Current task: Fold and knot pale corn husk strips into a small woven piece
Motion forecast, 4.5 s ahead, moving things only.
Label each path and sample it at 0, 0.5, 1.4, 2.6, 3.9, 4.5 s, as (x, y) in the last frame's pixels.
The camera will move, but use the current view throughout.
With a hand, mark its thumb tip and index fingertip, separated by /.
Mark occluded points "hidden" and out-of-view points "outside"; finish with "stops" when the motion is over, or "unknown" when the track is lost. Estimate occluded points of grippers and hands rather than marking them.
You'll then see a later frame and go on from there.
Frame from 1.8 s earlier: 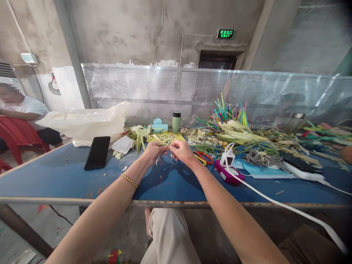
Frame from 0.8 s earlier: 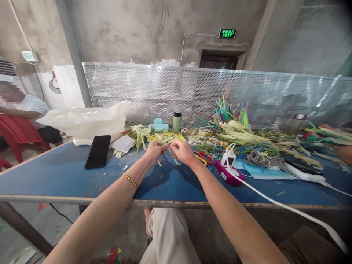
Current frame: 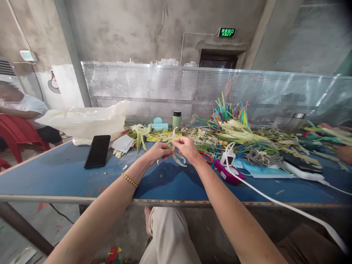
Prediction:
pale corn husk strips: (174, 150) (174, 151) (166, 143) (166, 142) (167, 144) (169, 144)
left hand: (176, 151)/(171, 156) (175, 154)/(173, 156) (168, 140)/(166, 140) (170, 139)/(165, 142) (171, 141)/(167, 145) (171, 142)/(169, 144)
right hand: (171, 141)/(175, 146) (173, 141)/(176, 147) (173, 139)/(174, 146) (167, 145)/(168, 150) (169, 143)/(170, 144) (169, 142)/(171, 144)

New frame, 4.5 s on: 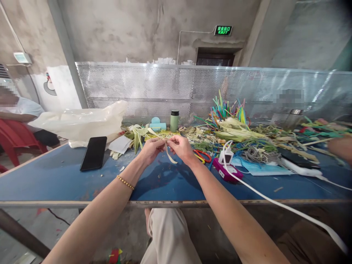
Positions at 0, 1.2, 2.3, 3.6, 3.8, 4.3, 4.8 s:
left hand: (168, 142)/(166, 144) (169, 142)/(164, 144) (170, 144)/(166, 147) (173, 145)/(171, 150) (172, 147)/(169, 148) (168, 148)/(168, 147) (168, 144)/(164, 144)
right hand: (167, 142)/(169, 144) (169, 141)/(168, 138) (169, 142)/(169, 144) (172, 137)/(173, 140) (172, 137)/(173, 138) (173, 138)/(174, 139) (165, 145)/(165, 145)

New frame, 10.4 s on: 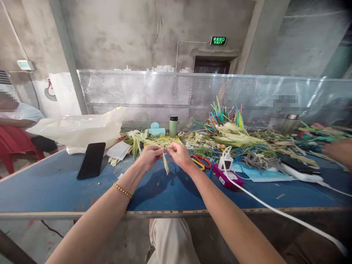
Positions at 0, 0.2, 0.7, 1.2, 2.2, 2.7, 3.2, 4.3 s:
pale corn husk strips: (164, 152) (163, 153) (165, 152) (166, 158) (170, 157) (169, 160) (164, 164) (171, 155)
left hand: (168, 149)/(164, 152) (167, 149)/(164, 152) (169, 153)/(165, 155) (175, 166)/(170, 167) (174, 160)/(171, 163) (170, 161)/(172, 163) (166, 165)/(164, 169) (173, 155)/(171, 159)
right hand: (167, 149)/(169, 152) (170, 146)/(169, 146) (168, 150)/(167, 153) (165, 150)/(166, 152) (170, 144)/(170, 146) (173, 154)/(169, 153) (172, 159)/(168, 160) (170, 144)/(174, 147)

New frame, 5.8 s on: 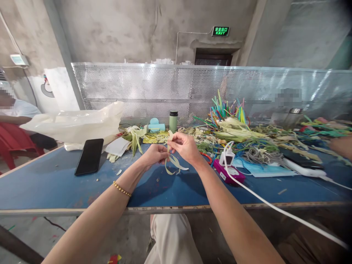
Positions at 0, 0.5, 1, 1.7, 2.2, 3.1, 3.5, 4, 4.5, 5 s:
pale corn husk strips: (169, 153) (164, 150) (164, 147) (164, 146) (164, 146) (162, 148) (162, 144) (168, 143) stops
left hand: (172, 155)/(168, 158) (165, 147)/(159, 147) (166, 145)/(165, 145) (165, 144)/(164, 143) (166, 142)/(162, 142) (161, 142)/(157, 143) (165, 143)/(159, 143) (168, 144)/(163, 143) stops
right hand: (166, 142)/(170, 143) (164, 146)/(167, 148) (165, 144)/(166, 146) (167, 143)/(165, 144) (174, 146)/(164, 143) (161, 148)/(158, 147) (167, 144)/(166, 147) (169, 142)/(171, 145) stops

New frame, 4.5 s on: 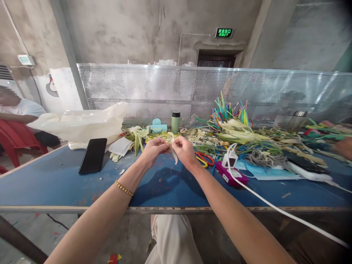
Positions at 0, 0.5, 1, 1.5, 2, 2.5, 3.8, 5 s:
pale corn husk strips: (171, 144) (170, 144) (168, 144) (169, 150) (170, 154) (168, 150) (167, 148) (163, 150)
left hand: (172, 145)/(168, 145) (170, 145)/(166, 144) (170, 146)/(168, 140) (170, 149)/(166, 154) (171, 153)/(166, 157) (167, 149)/(164, 154) (168, 148)/(164, 153) (162, 149)/(160, 152)
right hand: (172, 143)/(174, 146) (173, 143)/(175, 148) (178, 141)/(174, 141) (171, 146)/(171, 150) (178, 139)/(176, 139) (170, 150)/(171, 153) (172, 145)/(172, 149) (171, 153)/(165, 153)

